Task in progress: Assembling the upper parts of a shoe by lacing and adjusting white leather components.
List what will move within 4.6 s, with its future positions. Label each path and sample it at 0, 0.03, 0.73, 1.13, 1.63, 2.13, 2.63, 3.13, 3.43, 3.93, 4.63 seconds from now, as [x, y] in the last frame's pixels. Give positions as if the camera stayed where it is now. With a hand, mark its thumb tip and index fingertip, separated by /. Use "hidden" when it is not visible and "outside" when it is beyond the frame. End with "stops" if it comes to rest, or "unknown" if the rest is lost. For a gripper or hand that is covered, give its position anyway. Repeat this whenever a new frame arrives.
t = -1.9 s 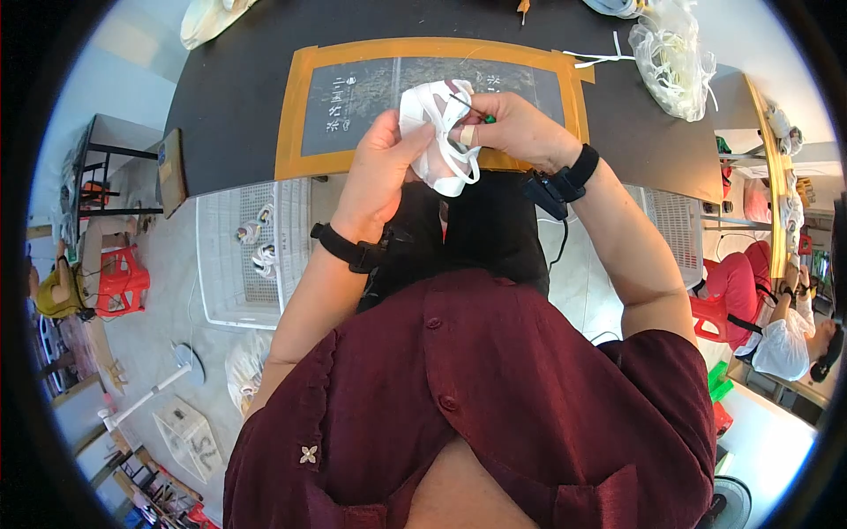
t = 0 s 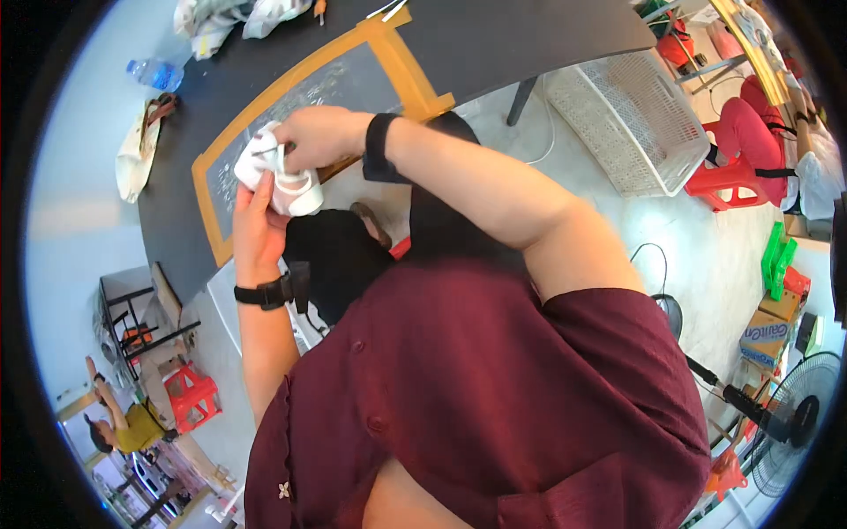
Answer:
white and pink shoe upper with lace: [278, 172] [278, 174] [282, 167] [289, 169] [290, 170] [287, 165] [291, 168] [296, 168] [295, 163] [289, 166] [271, 180]
green-handled lacing awl: [279, 148] [280, 150] [295, 134] [302, 137] [301, 130] [301, 129] [306, 129] [309, 128] [310, 124] [305, 128] [275, 151]
left hand: [266, 168]/[268, 150] [264, 170]/[266, 151] [266, 168]/[269, 153] [270, 170]/[273, 155] [268, 169]/[273, 155] [269, 169]/[273, 153] [269, 170]/[274, 155] [274, 168]/[277, 152] [273, 167]/[276, 151] [272, 168]/[272, 150] [256, 187]/[253, 163]
right hand: [293, 160]/[278, 150] [291, 163]/[277, 152] [293, 161]/[285, 151] [297, 163]/[286, 158] [297, 157]/[287, 148] [297, 156]/[288, 147] [299, 155]/[292, 147] [298, 152]/[290, 145] [302, 153]/[290, 145] [294, 155]/[283, 144] [281, 174]/[275, 163]

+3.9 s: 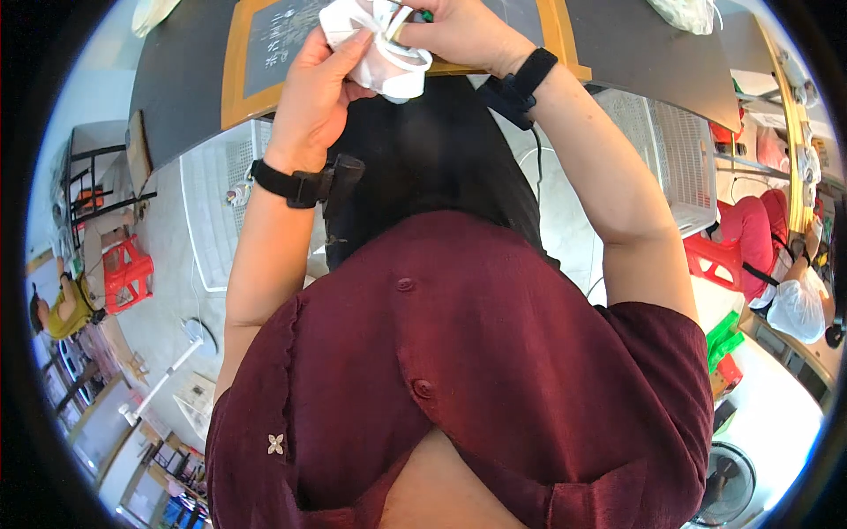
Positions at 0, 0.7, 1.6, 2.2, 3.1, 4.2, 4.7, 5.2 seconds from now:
white and pink shoe upper with lace: [377, 42] [350, 47] [390, 64] [393, 70] [369, 59] [394, 57] [400, 53] [381, 55]
green-handled lacing awl: [420, 13] [373, 18] [464, 28] [428, 49] [523, 20] [438, 42] [444, 41] outside
left hand: [359, 34]/[364, 17] [329, 46]/[335, 19] [366, 59]/[372, 36] [379, 67]/[383, 43] [332, 38]/[348, 16] [388, 38]/[397, 23] [405, 55]/[406, 33] [347, 38]/[366, 16]
right hand: [391, 33]/[380, 17] [370, 45]/[363, 31] [440, 32]/[424, 11] [420, 58]/[414, 44] [494, 28]/[496, 28] [414, 63]/[427, 59] [420, 59]/[432, 61] outside/[442, 3]

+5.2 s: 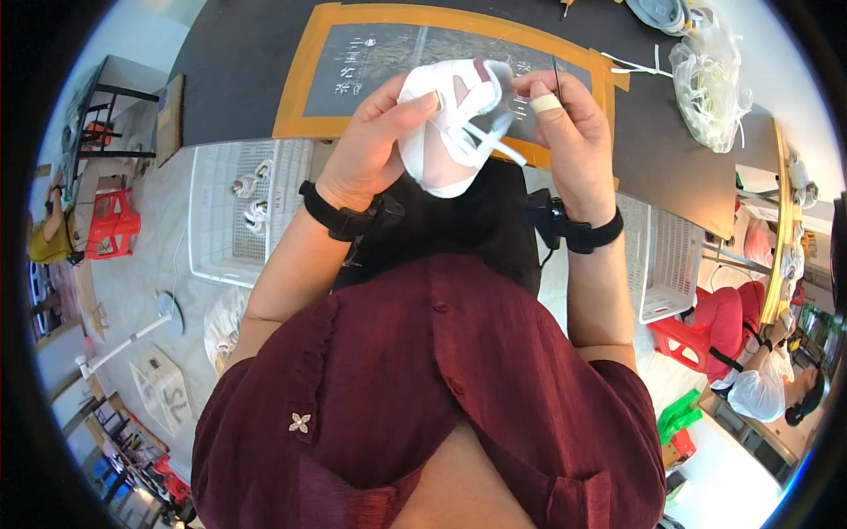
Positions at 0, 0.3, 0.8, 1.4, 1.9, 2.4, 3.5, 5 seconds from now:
white and pink shoe upper with lace: [451, 123] [429, 130] [434, 85] [426, 83] [433, 87] [426, 90] [436, 92] [457, 61]
green-handled lacing awl: [559, 95] [516, 150] [487, 124] [483, 126] [511, 113] [498, 118] [498, 132] hidden
left hand: [427, 98]/[445, 77] [399, 79]/[439, 75] [424, 125]/[424, 103] [417, 129]/[426, 110] [435, 130]/[440, 101] [448, 130]/[444, 108] [442, 130]/[442, 104] [458, 98]/[454, 79]
right hand: [532, 91]/[518, 90] [489, 149]/[477, 130] [452, 122]/[456, 112] [444, 122]/[451, 104] [482, 97]/[480, 95] [472, 102]/[473, 105] [467, 119]/[474, 120] [492, 119]/[486, 108]

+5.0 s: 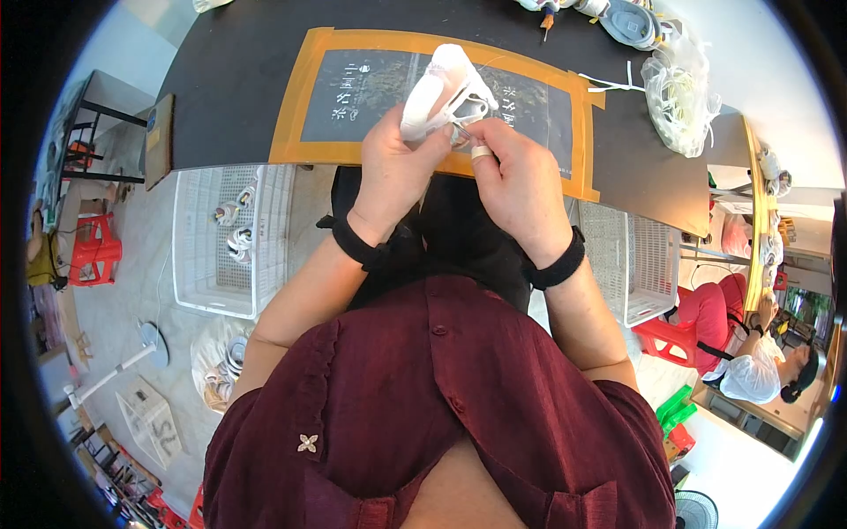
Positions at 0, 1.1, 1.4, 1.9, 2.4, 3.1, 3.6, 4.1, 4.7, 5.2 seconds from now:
white and pink shoe upper with lace: [447, 93] [448, 98] [453, 102] [441, 102] [433, 80] [427, 79] [431, 92] [430, 91] [479, 149] [467, 186]
green-handled lacing awl: hidden hidden hidden hidden hidden hidden hidden hidden [477, 73] [475, 165]
left hand: [449, 128]/[443, 110] [433, 135]/[436, 124] [431, 132]/[430, 115] [421, 136]/[418, 128] [421, 115]/[422, 115] [412, 109]/[416, 101] [415, 118]/[417, 111] [415, 112]/[419, 108] [446, 158]/[461, 144] [428, 209]/[457, 200]
right hand: [481, 149]/[475, 138] [439, 151]/[444, 140] [461, 141]/[460, 132] [437, 152]/[433, 143] [432, 121]/[432, 121] [418, 134]/[428, 124] [446, 126]/[446, 119] [442, 124]/[445, 124] [442, 80]/[442, 72] [478, 172]/[470, 157]

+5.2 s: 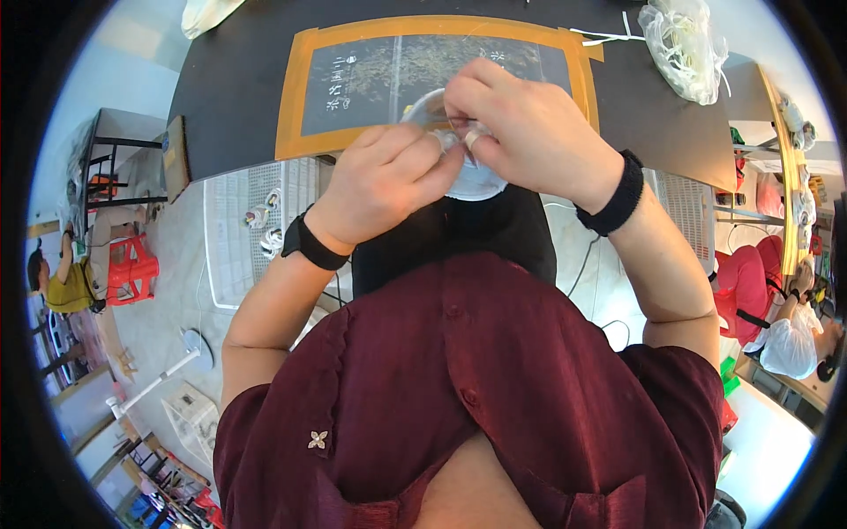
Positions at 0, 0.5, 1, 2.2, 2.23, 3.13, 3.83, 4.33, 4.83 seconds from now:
white and pink shoe upper with lace: [462, 148] [457, 149] [468, 135] [442, 139] [443, 141] [444, 130] [472, 150] [436, 173] [427, 175]
green-handled lacing awl: [466, 126] [469, 137] [517, 81] [488, 138] [488, 137] [544, 87] [551, 134] [481, 169] [445, 169]
left hand: [429, 176]/[454, 163] [430, 176]/[452, 165] [434, 173]/[454, 158] [431, 141]/[439, 130] [432, 144]/[439, 132] [415, 141]/[428, 118] [431, 193]/[445, 174] [410, 225]/[437, 222] [405, 225]/[426, 223]
right hand: [470, 133]/[460, 119] [471, 145]/[461, 135] [493, 79]/[480, 76] [477, 147]/[471, 138] [477, 148]/[473, 139] [519, 97]/[504, 85] [527, 142]/[509, 124] [467, 178]/[452, 149] [449, 182]/[439, 178]

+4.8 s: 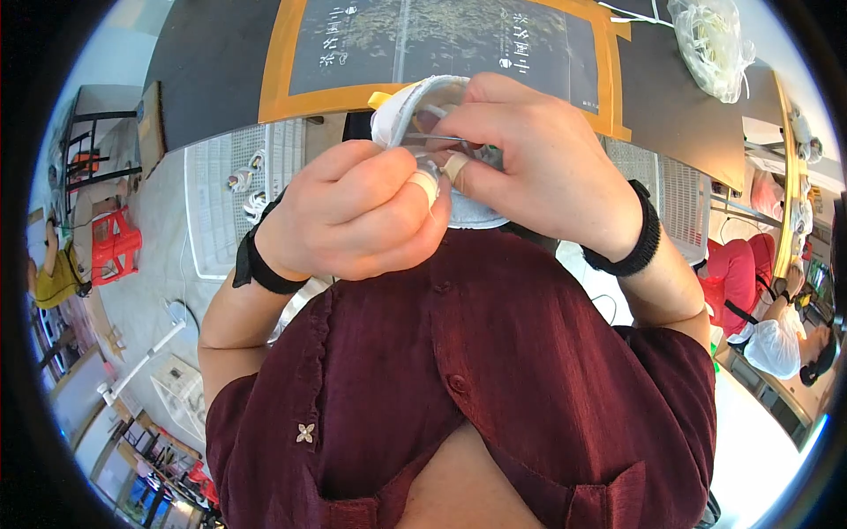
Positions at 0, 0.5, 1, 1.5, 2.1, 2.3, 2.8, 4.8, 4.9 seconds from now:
white and pink shoe upper with lace: [441, 145] [480, 214] [474, 199] [469, 200] [461, 203] [459, 205] [460, 210] [431, 147] [434, 145]
green-handled lacing awl: [463, 140] [498, 171] hidden hidden hidden hidden hidden hidden hidden
left hand: [410, 201]/[439, 201] [443, 197]/[452, 181] [451, 179]/[446, 167] [443, 183]/[434, 166] [438, 211]/[442, 190] [435, 220]/[447, 196] [433, 221]/[449, 205] [416, 153]/[398, 88] [418, 155]/[401, 90]
right hand: [468, 155]/[455, 150] [465, 196]/[455, 185] [480, 211]/[456, 194] [491, 250]/[437, 175] [479, 244]/[439, 196] [478, 250]/[436, 196] [468, 252]/[428, 197] [449, 148]/[438, 102] [448, 155]/[435, 105]

